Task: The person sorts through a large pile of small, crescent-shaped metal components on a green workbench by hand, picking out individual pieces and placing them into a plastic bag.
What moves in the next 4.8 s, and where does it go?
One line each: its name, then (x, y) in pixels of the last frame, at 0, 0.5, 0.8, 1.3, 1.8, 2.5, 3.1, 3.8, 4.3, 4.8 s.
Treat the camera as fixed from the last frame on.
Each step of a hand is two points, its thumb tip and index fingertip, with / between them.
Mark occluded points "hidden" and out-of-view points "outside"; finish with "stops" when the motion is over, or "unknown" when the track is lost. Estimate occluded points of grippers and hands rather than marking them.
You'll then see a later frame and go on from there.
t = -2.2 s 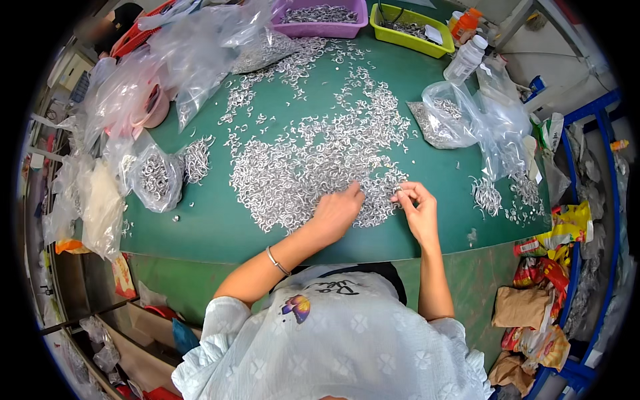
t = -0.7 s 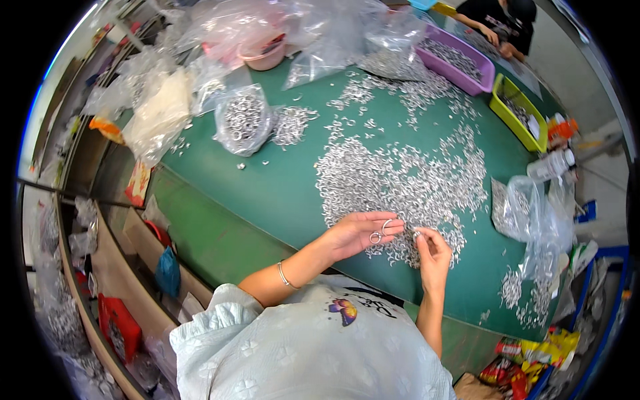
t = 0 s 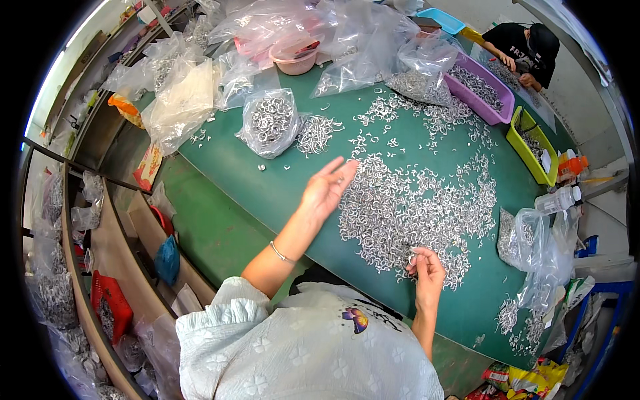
left hand: (339, 171)/(337, 157) (266, 120)/(253, 97) (342, 167)/(348, 150) (377, 209)/(380, 207) (389, 239)/(395, 233) (375, 236)/(378, 230) (373, 232)/(373, 234) (388, 241)/(394, 244) (394, 252)/(399, 250) (392, 238)/(406, 240)
right hand: (418, 254)/(413, 248) (413, 255)/(408, 249) (412, 254)/(412, 243) (398, 246)/(408, 232) (431, 256)/(438, 250) (405, 248)/(411, 243) (406, 238)/(408, 235) (399, 246)/(401, 237) (401, 249)/(402, 240) (401, 245)/(397, 237)

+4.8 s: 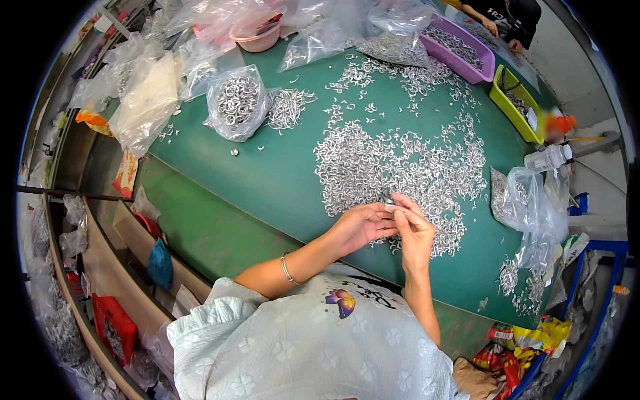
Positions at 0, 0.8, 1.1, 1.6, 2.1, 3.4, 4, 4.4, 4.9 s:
left hand: (381, 209)/(396, 209) (389, 222)/(404, 211) (377, 202)/(380, 190) (382, 202)/(385, 198) (384, 200)/(388, 194) (380, 206)/(401, 210) (363, 184)/(393, 188) (381, 217)/(396, 198) (354, 211)/(370, 183)
right hand: (391, 215)/(386, 207) (406, 210)/(388, 205) (412, 209)/(405, 206) (413, 216)/(408, 212) (413, 216)/(410, 212) (390, 227)/(381, 212) (394, 226)/(399, 214) (380, 226)/(387, 219) (441, 230)/(443, 229)

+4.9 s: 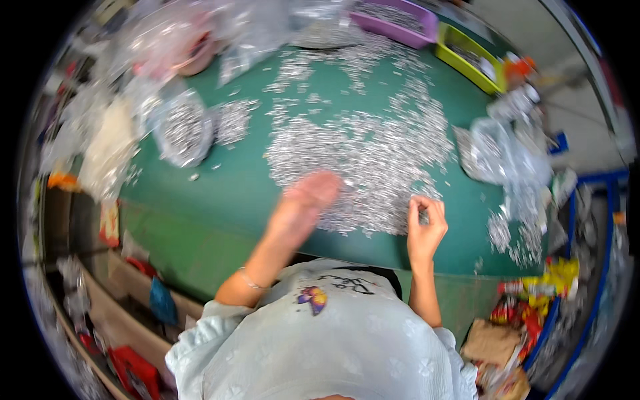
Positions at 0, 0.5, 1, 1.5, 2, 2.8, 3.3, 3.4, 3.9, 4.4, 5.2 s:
pile of crescent-shaped metal pieces: (356, 163) (356, 163) (354, 166) (355, 157) (357, 159) (356, 143) stops
left hand: (318, 205)/(328, 174) (226, 135)/(221, 115) (334, 211)/(336, 179) (335, 175)/(340, 153) (344, 223)/(359, 198) (362, 228)/(371, 201) (339, 226)/(352, 204) (329, 220)/(342, 197) (349, 250)/(364, 231) (349, 250)/(362, 232) (345, 237)/(358, 219)
right hand: (413, 202)/(415, 200) (468, 218)/(475, 214) (351, 222)/(356, 195) (367, 182)/(376, 159) (379, 230)/(384, 203) (367, 215)/(369, 186) (385, 237)/(395, 204) (383, 245)/(393, 210) (381, 257)/(390, 223) (376, 247)/(383, 215) (390, 264)/(395, 234)

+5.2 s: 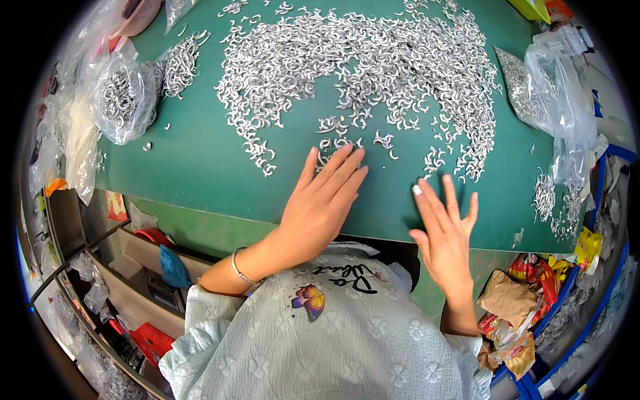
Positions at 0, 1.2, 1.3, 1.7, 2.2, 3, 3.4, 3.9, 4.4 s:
pile of crescent-shaped metal pieces: (360, 60) (387, 68) (385, 67) (386, 69) (386, 69) (389, 69) (387, 67) (383, 67) (375, 66)
left hand: (346, 196)/(364, 170) (381, 208)/(418, 178) (378, 209)/(416, 181) (377, 218)/(409, 197) (376, 193)/(398, 172) (410, 191)/(442, 168) (415, 195)/(441, 168) (394, 191)/(432, 164) (390, 208)/(419, 184)
right hand: (410, 232)/(418, 191) (421, 211)/(442, 173) (414, 214)/(432, 174) (407, 234)/(427, 191) (392, 241)/(411, 193) (423, 231)/(455, 187) (456, 210)/(492, 174) (405, 234)/(427, 189) (427, 229)/(445, 192)

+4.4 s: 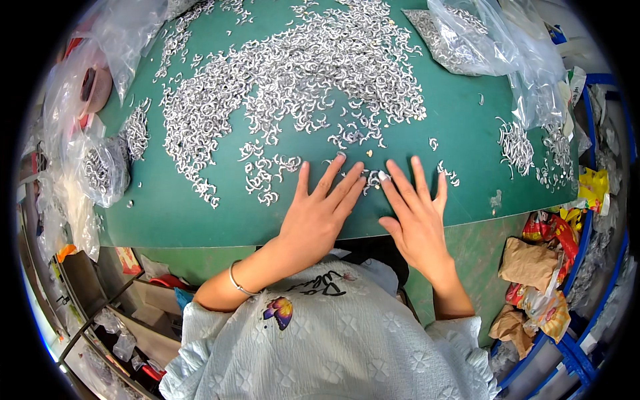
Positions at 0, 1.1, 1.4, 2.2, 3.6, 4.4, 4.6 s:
left hand: (336, 209)/(358, 178) (331, 232)/(354, 210) (329, 235)/(344, 214) (319, 222)/(330, 208) (323, 216)/(330, 201) (317, 212)/(319, 186) (334, 224)/(344, 205)
right hand: (382, 220)/(388, 177) (379, 224)/(379, 175) (355, 233)/(355, 179) (393, 229)/(409, 178) (371, 210)/(373, 174) (354, 201)/(350, 185) (377, 205)/(374, 180)

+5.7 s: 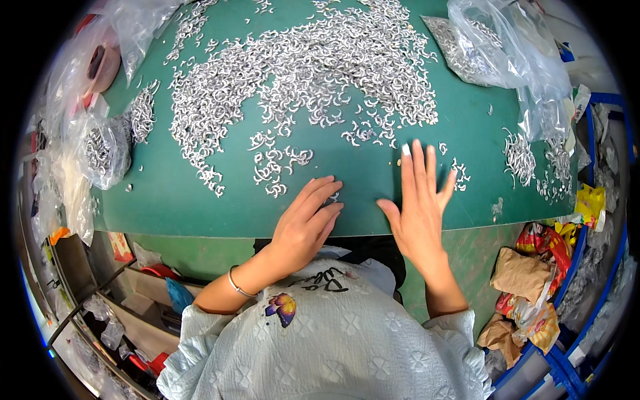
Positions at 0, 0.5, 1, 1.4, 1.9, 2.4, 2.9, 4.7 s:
left hand: (333, 217)/(340, 205) (334, 212)/(343, 198) (335, 208)/(343, 182) (341, 210)/(352, 188) (332, 212)/(343, 194) (338, 219)/(350, 201) (340, 223)/(353, 200) (344, 223)/(367, 199)
right hand: (375, 202)/(404, 153) (356, 200)/(371, 155) (384, 207)/(391, 160) (360, 242)/(368, 190) (370, 227)/(373, 193) (366, 214)/(364, 185) (387, 208)/(388, 178) (409, 202)/(415, 170)

